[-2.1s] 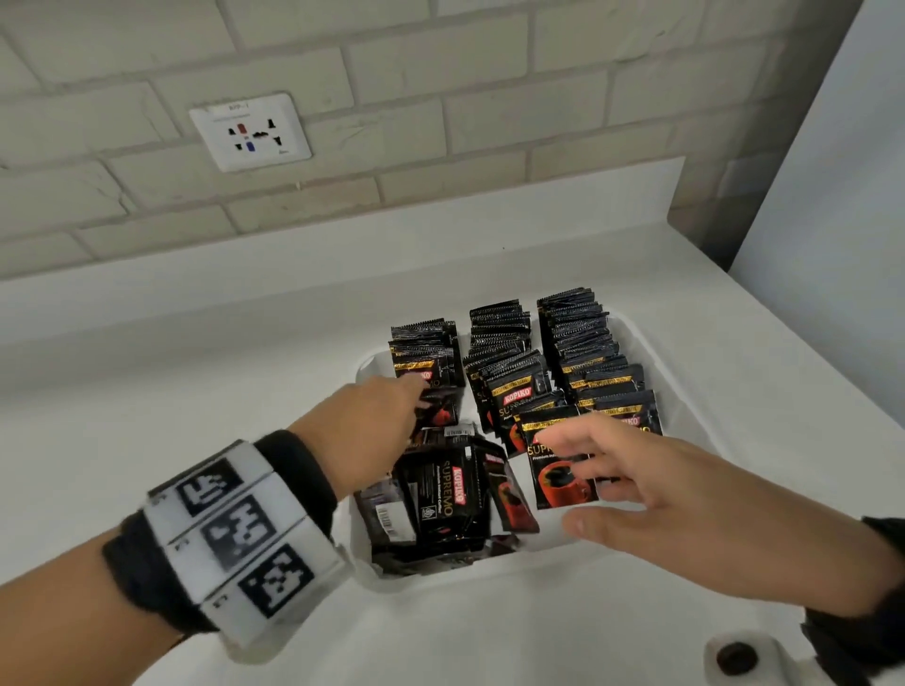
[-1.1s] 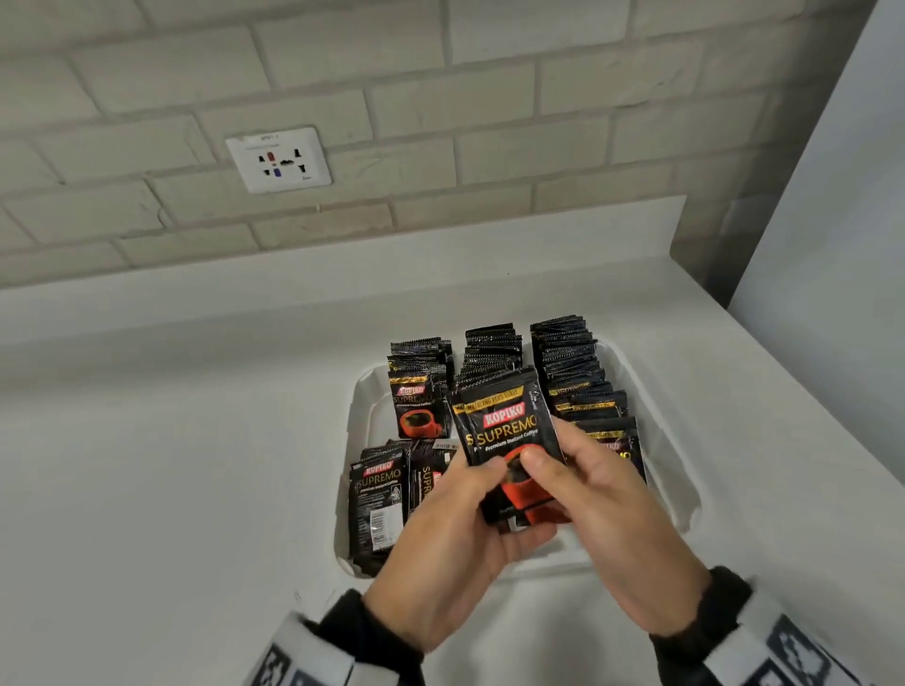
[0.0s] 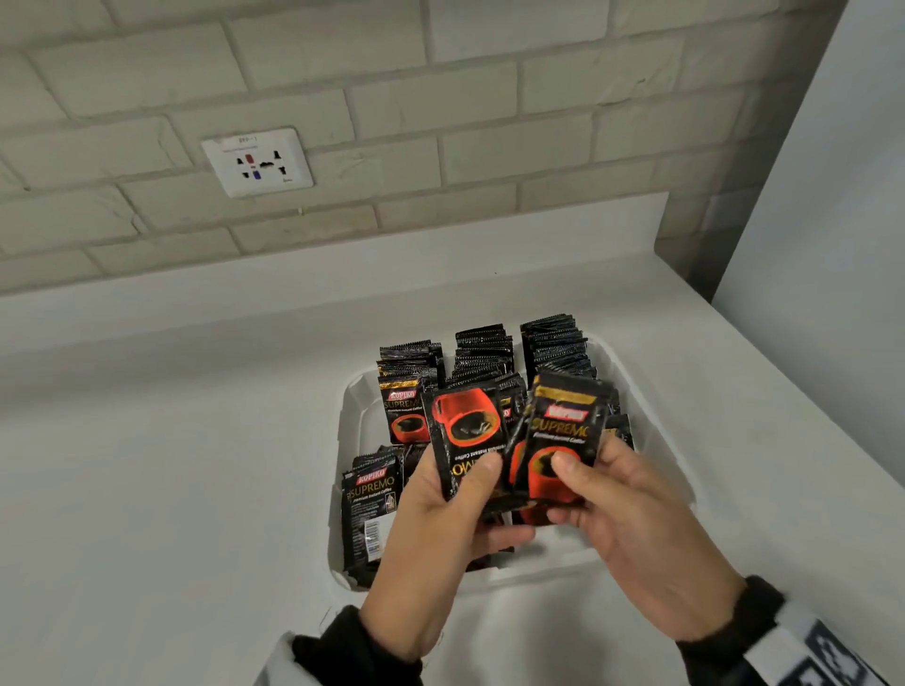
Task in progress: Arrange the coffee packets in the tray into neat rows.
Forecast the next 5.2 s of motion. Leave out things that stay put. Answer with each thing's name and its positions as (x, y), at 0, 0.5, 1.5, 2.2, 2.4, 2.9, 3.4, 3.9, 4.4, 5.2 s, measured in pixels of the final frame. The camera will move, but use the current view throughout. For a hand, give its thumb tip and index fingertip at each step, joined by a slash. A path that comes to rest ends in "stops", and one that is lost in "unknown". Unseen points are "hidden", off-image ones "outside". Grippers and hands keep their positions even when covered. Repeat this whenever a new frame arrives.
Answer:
small stack of black coffee packets: (560, 438) (629, 440) (523, 464) (503, 459) (469, 440) (401, 384) (398, 410) (403, 416) stops
left hand: (506, 458)/(504, 432) (389, 472)/(392, 458) (561, 487)/(534, 424) (523, 467)/(523, 446) (490, 441)/(489, 420) (390, 440)/(390, 454) (450, 470)/(450, 451) (442, 477)/(446, 484) (449, 496)/(431, 475) (445, 506)/(435, 449)
right hand: (545, 476)/(535, 441) (663, 504)/(602, 439) (525, 483)/(498, 462) (490, 482)/(462, 381) (453, 427)/(405, 380) (388, 347)/(362, 324) (381, 382)/(368, 380) (387, 397)/(363, 380) (460, 485)/(433, 454) (455, 467)/(419, 457)

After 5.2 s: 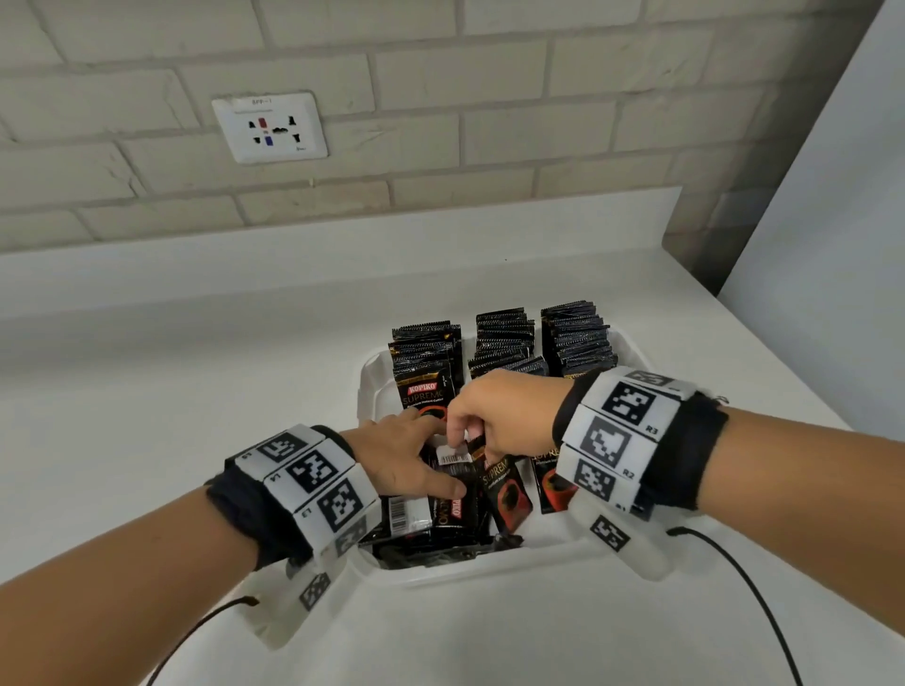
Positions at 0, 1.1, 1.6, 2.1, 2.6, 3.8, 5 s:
single black coffee packet: (503, 489) (540, 504) (563, 515) (565, 514) (600, 440) (505, 473) (430, 406)
loose bunch of black coffee packets: (431, 506) (431, 506) (440, 499) (443, 486) (450, 393) (551, 478) (265, 463)
left hand: (469, 488)/(453, 431) (459, 492)/(451, 448) (472, 493)/(452, 466) (394, 501)/(443, 457) (440, 438)/(442, 408) (482, 475)/(527, 462) (280, 459)/(304, 456)
right hand: (481, 448)/(442, 438) (564, 478)/(574, 473) (588, 498)/(586, 478) (592, 494)/(591, 477) (698, 460)/(631, 411) (530, 465)/(529, 467) (414, 373)/(413, 363)

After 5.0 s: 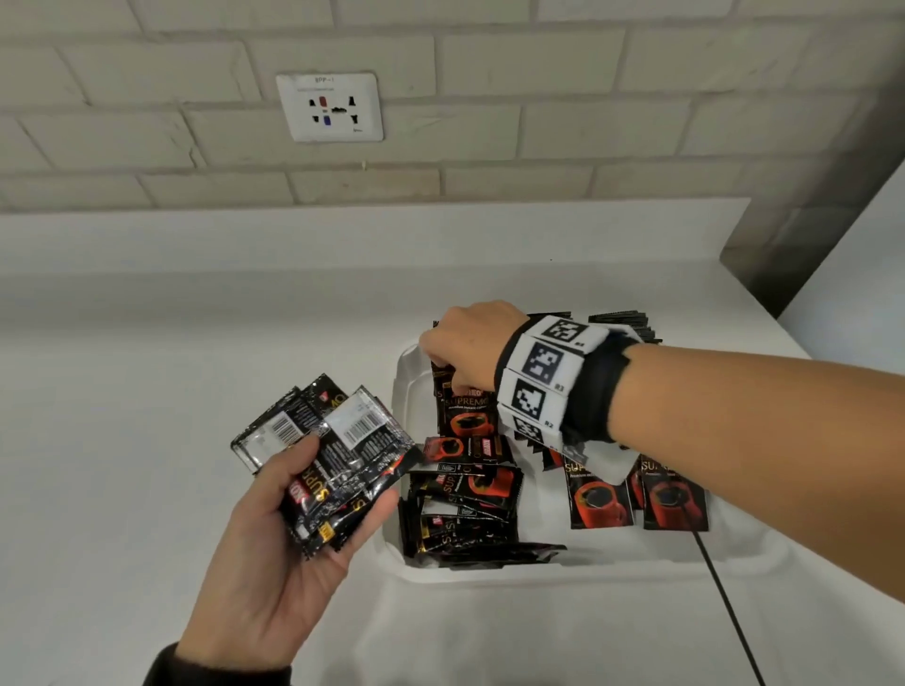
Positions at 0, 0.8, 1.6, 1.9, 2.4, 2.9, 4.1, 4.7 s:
single black coffee packet: (467, 405) hidden hidden hidden hidden (498, 404) (498, 404) hidden
loose bunch of black coffee packets: (328, 460) (440, 439) (486, 466) (498, 463) (489, 465) (502, 478) (515, 495) (249, 442)
few black coffee packets: hidden (498, 459) (579, 496) (588, 503) (619, 492) (544, 580) (590, 516) (475, 396)
left hand: (324, 446)/(346, 444) (467, 417)/(500, 406) (523, 451)/(536, 432) (557, 515)/(552, 452) (511, 453)/(519, 444) (512, 487)/(549, 494) (569, 542)/(566, 466) (298, 479)/(310, 428)
right hand: (453, 368)/(454, 358) (522, 458)/(523, 442) (648, 499)/(626, 511) (678, 506)/(616, 516) (613, 518)/(605, 464) (549, 592)/(559, 583) (574, 511)/(543, 372) (468, 364)/(456, 350)

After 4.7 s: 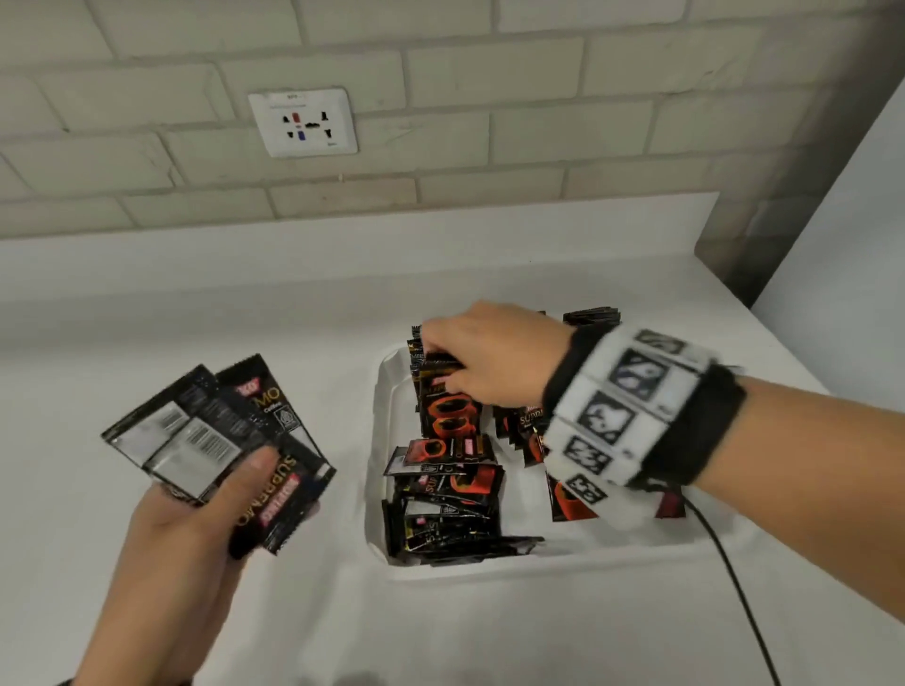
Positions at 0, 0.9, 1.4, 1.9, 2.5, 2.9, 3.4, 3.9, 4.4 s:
loose bunch of black coffee packets: (222, 450) (297, 461) (381, 450) (436, 439) (442, 438) (456, 456) (425, 444) (421, 431) (420, 441)
few black coffee packets: (450, 396) (449, 421) (454, 426) hidden hidden hidden hidden hidden hidden
pair of black coffee packets: hidden hidden hidden (525, 431) (534, 456) (585, 394) (520, 457) (533, 452) (534, 462)
left hand: (270, 483)/(282, 434) (338, 514)/(363, 440) (450, 480)/(428, 419) (444, 426)/(475, 416) (501, 468)/(477, 411) (475, 441)/(495, 427) (486, 454)/(486, 424) (503, 475)/(490, 422) (515, 496)/(489, 437)
right hand: (440, 366)/(429, 353) (440, 420)/(425, 378) (410, 387)/(426, 374) (511, 455)/(508, 430) (511, 479)/(504, 452) (577, 435)/(609, 424) (564, 465)/(534, 465) (532, 436)/(535, 363) (523, 439)/(532, 419)

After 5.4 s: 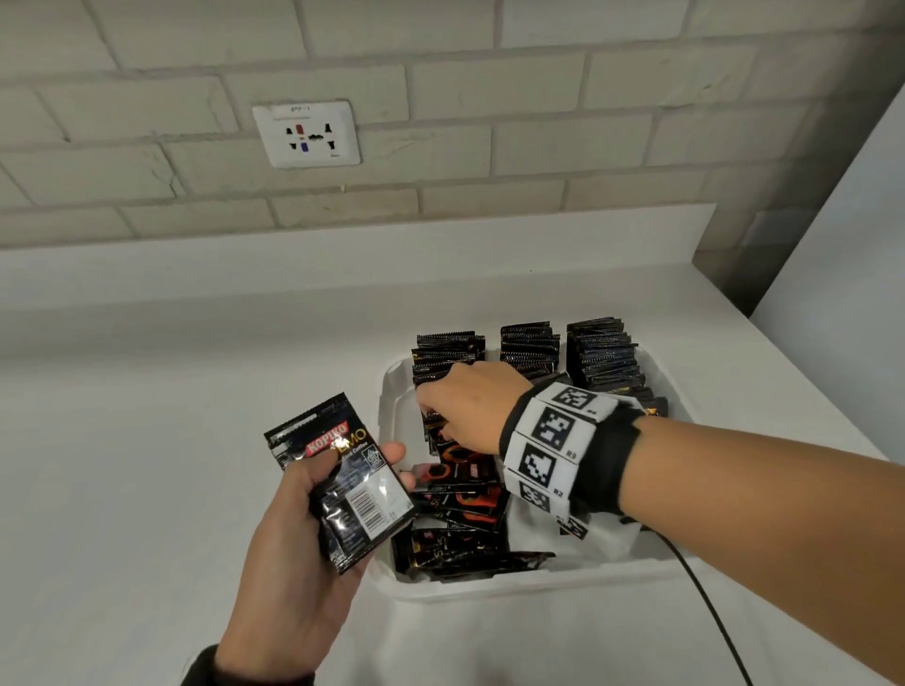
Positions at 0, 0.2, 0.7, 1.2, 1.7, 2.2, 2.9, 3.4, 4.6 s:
loose bunch of black coffee packets: (342, 478) (348, 476) (348, 488) (397, 475) (360, 476) (354, 471) (445, 436) (494, 462) (519, 466)
left hand: (341, 443)/(375, 439) (344, 442)/(378, 435) (333, 450)/(390, 453) (395, 464)/(409, 445) (359, 460)/(374, 437) (355, 456)/(369, 432) (465, 435)/(462, 404) (488, 453)/(525, 431) (479, 447)/(524, 457)
right hand: (444, 414)/(425, 403) (439, 430)/(424, 406) (427, 420)/(421, 385) (444, 397)/(445, 373) (491, 516)/(476, 457) (452, 402)/(456, 394) (472, 442)/(480, 423) (595, 461)/(590, 456) (701, 449)/(629, 437)

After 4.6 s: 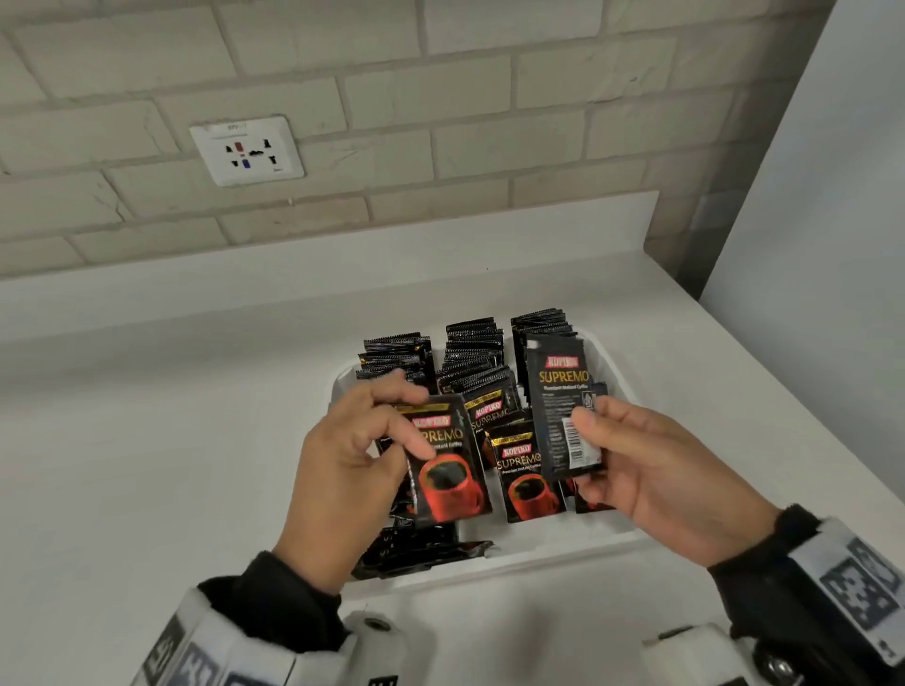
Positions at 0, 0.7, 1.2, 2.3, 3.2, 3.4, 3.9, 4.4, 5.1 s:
loose bunch of black coffee packets: (443, 458) (448, 441) (456, 445) (402, 408) (388, 435) (396, 441) (389, 445) stops
left hand: (409, 444)/(442, 449) (440, 431)/(460, 411) (431, 428)/(461, 430) (370, 427)/(359, 418) (445, 534)/(437, 469) (447, 521)/(439, 486) (415, 450)/(411, 478) (372, 378)/(366, 369) (350, 316)/(347, 333)
right hand: (585, 427)/(544, 422) (539, 416)/(561, 410) (493, 442)/(490, 422) (398, 385)/(378, 356) (395, 427)/(378, 408) (409, 439)/(389, 399) (417, 366)/(403, 354) (407, 305)/(418, 297) (384, 278)/(400, 279)

